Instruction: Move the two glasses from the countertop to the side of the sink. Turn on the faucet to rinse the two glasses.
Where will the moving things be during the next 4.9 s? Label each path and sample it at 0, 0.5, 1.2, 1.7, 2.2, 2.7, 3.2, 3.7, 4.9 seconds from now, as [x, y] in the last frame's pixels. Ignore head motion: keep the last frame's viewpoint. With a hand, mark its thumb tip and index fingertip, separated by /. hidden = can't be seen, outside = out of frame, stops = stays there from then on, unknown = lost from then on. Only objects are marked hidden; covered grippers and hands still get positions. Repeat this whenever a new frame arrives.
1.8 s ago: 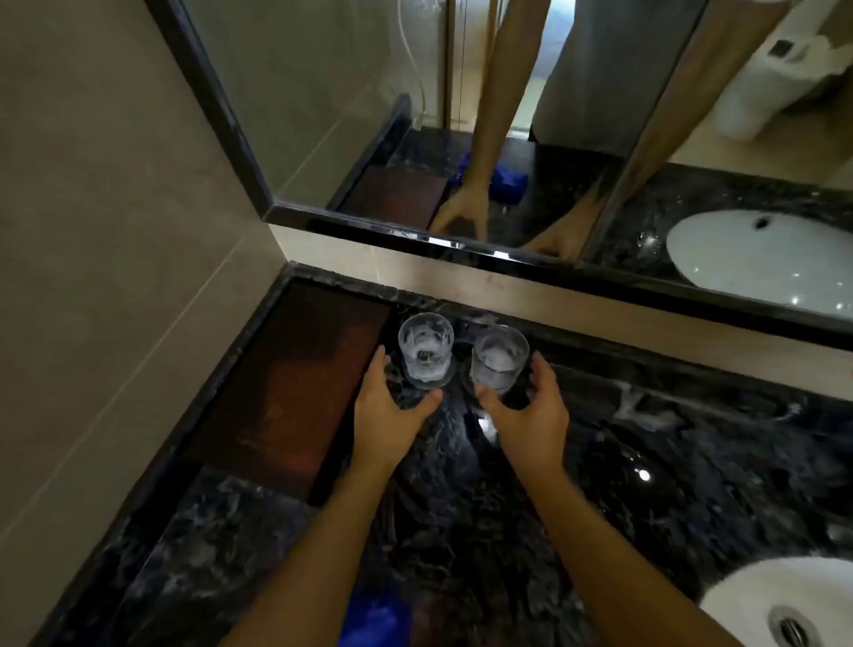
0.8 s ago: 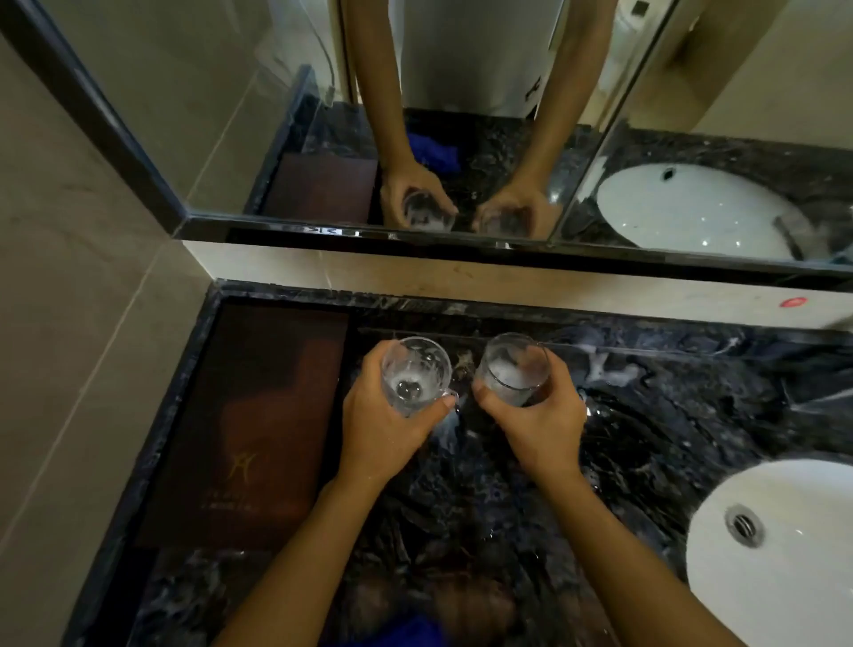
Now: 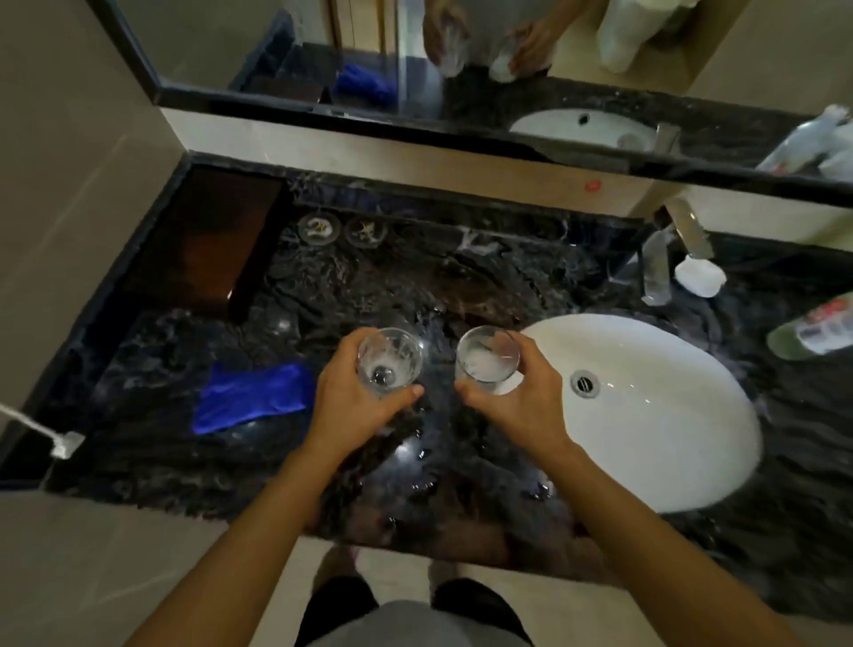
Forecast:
clear faceted drinking glass: [389, 362] [472, 495] [562, 532] [570, 529] stops
clear drinking glass: [486, 358] [568, 499] [660, 549] [659, 536] [662, 534] [653, 533] stops
left hand: [422, 391]/[381, 336] [507, 542]/[468, 470] [610, 577]/[559, 514] [619, 572]/[571, 511] [639, 576]/[570, 491] [670, 525]/[614, 459] [655, 424]/[612, 369] [585, 323]/[559, 286] [573, 305]/[551, 276]
right hand: [461, 385]/[487, 340] [543, 539]/[577, 483] [645, 585]/[682, 536] [654, 575]/[688, 529] [662, 583]/[693, 523] [727, 543]/[737, 493] [736, 413]/[735, 385] [701, 280]/[699, 275] [695, 277]/[694, 264]

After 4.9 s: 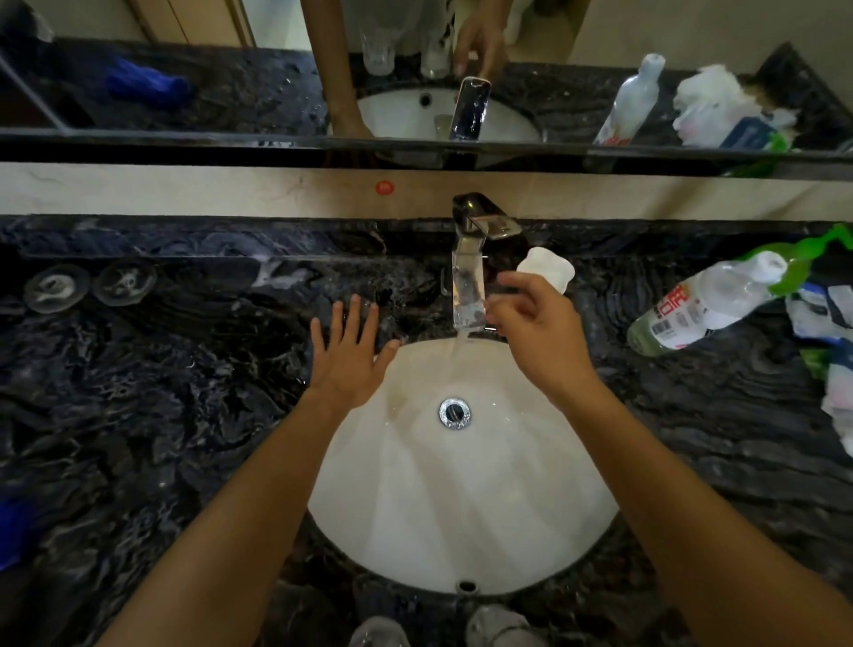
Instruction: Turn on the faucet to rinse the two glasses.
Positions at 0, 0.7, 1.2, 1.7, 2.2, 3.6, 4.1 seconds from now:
clear drinking glass: [498, 628] [498, 628] [500, 621] [549, 497] [477, 396] [445, 342] [441, 359]
left hand: [394, 340]/[370, 304] [455, 546]/[413, 457] outside/[471, 622] [537, 631]/[484, 577] [529, 613]/[485, 572] [525, 608]/[481, 564] [524, 609]/[478, 567]
right hand: [492, 301]/[495, 280] outside/[527, 580] outside/[515, 640] [550, 574]/[573, 499] [466, 435]/[490, 384] [438, 386]/[462, 336] [461, 402]/[457, 340]

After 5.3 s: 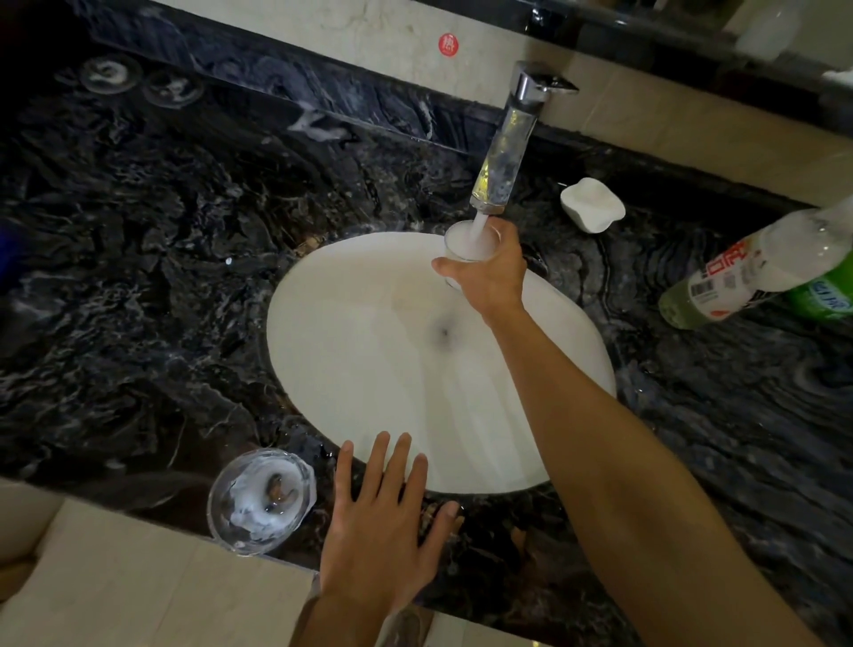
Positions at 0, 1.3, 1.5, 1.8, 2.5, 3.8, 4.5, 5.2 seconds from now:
clear drinking glass: [472, 247] [461, 259] [459, 260] [464, 258] [442, 274] [469, 257] [469, 285] [473, 247]

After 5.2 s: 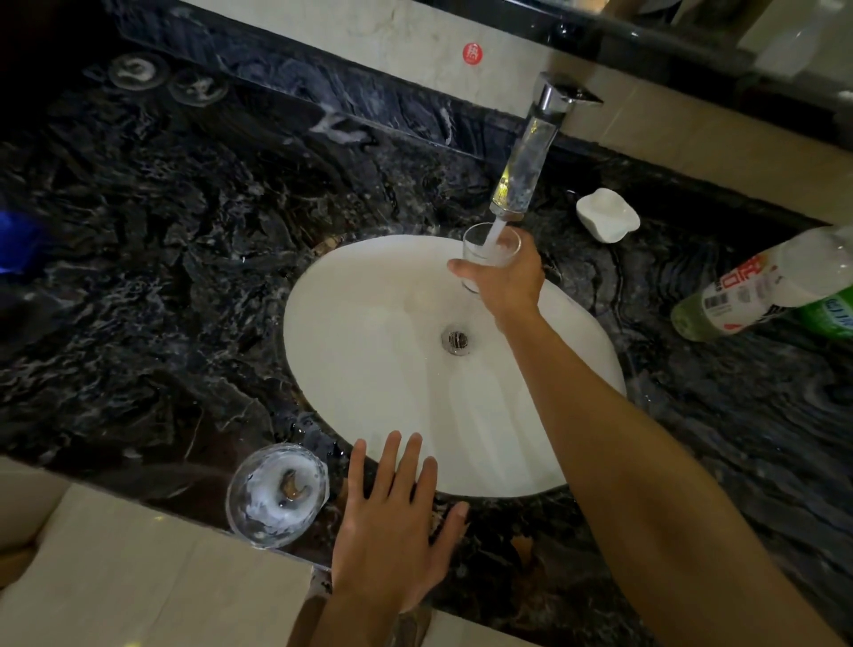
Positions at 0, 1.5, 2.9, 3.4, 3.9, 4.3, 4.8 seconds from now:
clear faceted drinking glass: [277, 495] [277, 495] [277, 495] [277, 495] [276, 496] [309, 420] [403, 301]
clear drinking glass: [489, 252] [483, 310] [535, 559] [518, 563] stops
left hand: [455, 507]/[420, 469] [456, 503]/[423, 465] [443, 574]/[416, 486] [338, 602]/[314, 528] [321, 544]/[272, 447] [346, 467]/[310, 384] [430, 338]/[400, 274]
right hand: [449, 259]/[496, 229] [494, 330]/[471, 291] [472, 575]/[551, 530] [470, 608]/[516, 549] [365, 498]/[407, 463] [357, 458]/[412, 437] [375, 444]/[409, 454]

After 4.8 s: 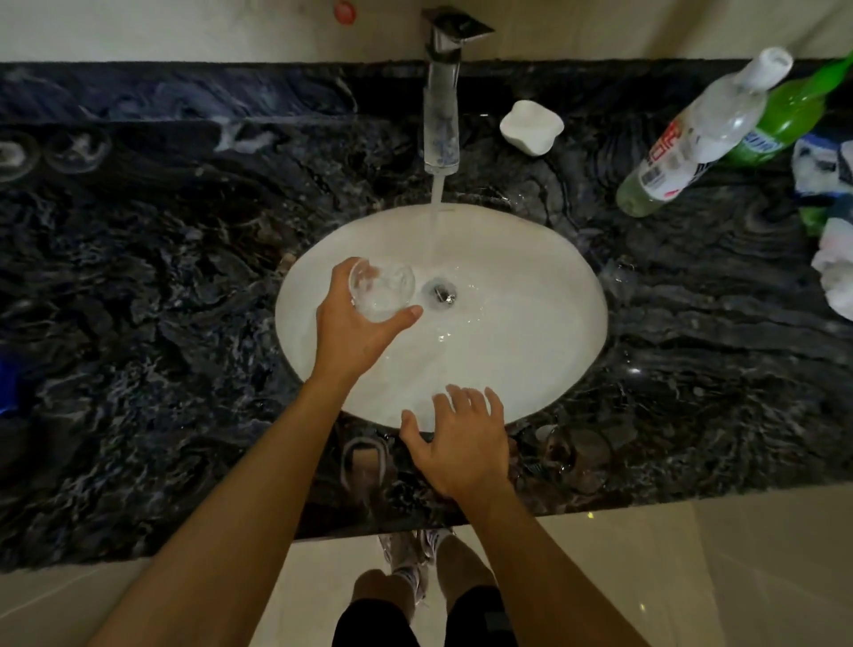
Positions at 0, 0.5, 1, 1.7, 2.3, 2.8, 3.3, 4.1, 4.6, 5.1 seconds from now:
clear faceted drinking glass: [382, 288] [409, 236] [428, 208] [425, 208] [436, 203] [430, 232] [431, 247] [439, 238] [432, 233] [432, 225]
left hand: [420, 311]/[369, 264] [441, 259]/[401, 216] [458, 232]/[424, 187] [453, 238]/[419, 190] [463, 233]/[429, 183] [452, 262]/[431, 215] [460, 218]/[445, 224] [443, 196]/[452, 221] [402, 242]/[421, 251] [402, 223]/[422, 230]
right hand: [410, 417]/[440, 412] [413, 412]/[439, 392] [414, 413]/[441, 391] [412, 413]/[439, 396] [412, 412]/[439, 395] [411, 413]/[439, 394] [411, 412]/[437, 393] stops

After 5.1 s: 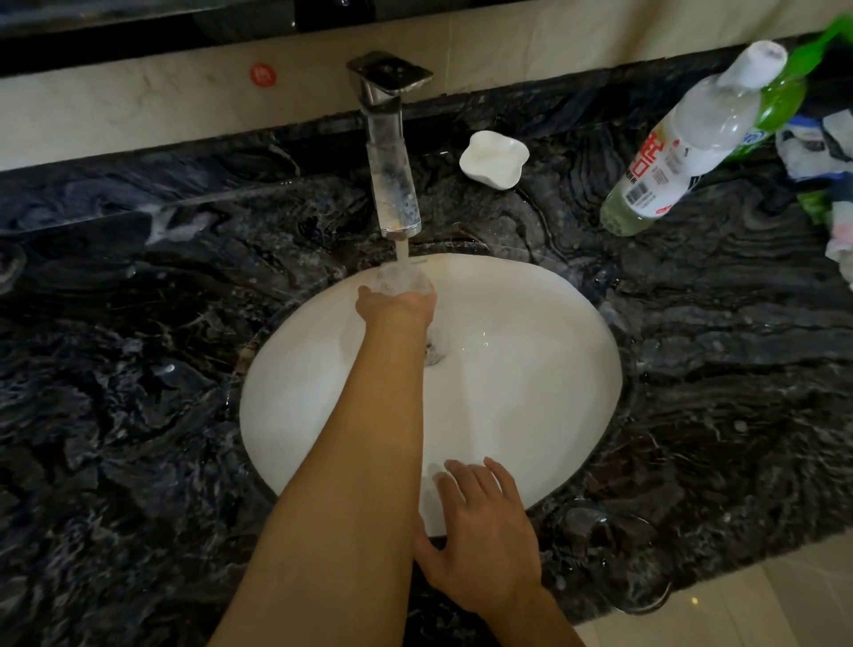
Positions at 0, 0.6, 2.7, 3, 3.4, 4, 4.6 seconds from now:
clear faceted drinking glass: [404, 282] [413, 280] [416, 273] [430, 297] [403, 277] [407, 279] [405, 269]
left hand: [370, 286]/[394, 287] [398, 276]/[401, 283] [401, 262]/[411, 250] [431, 258]/[441, 278] [413, 240]/[430, 260] [412, 241]/[419, 253] [442, 297]/[398, 243]

